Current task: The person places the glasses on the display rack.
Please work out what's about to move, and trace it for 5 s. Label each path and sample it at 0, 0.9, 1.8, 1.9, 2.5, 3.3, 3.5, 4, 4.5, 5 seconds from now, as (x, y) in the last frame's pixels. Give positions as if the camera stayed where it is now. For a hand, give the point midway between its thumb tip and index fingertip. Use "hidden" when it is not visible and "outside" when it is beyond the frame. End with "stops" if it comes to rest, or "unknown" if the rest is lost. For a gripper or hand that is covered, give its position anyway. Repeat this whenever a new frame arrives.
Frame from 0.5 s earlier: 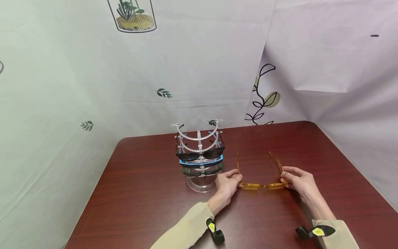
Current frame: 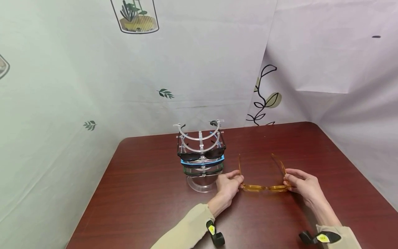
yellow translucent glasses: (266, 188) (271, 188) (275, 187) (276, 186) (278, 185) (279, 182) (279, 181) (277, 178) (269, 174) (256, 169)
left hand: (241, 176) (244, 175) (246, 172) (246, 172) (248, 170) (246, 165) (245, 163) (242, 159) (233, 155) (220, 151)
right hand: (284, 174) (290, 174) (296, 171) (297, 170) (301, 168) (304, 162) (305, 161) (304, 157) (296, 152) (283, 146)

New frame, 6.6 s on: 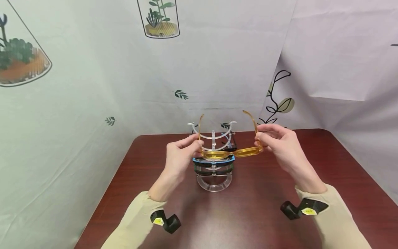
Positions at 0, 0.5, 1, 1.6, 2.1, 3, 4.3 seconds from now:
yellow translucent glasses: (231, 154) (223, 149) (217, 145) (214, 140) stops
left hand: (198, 139) (191, 136) (187, 134) (186, 131) stops
right hand: (254, 133) (246, 129) (241, 128) (236, 124) (236, 125) stops

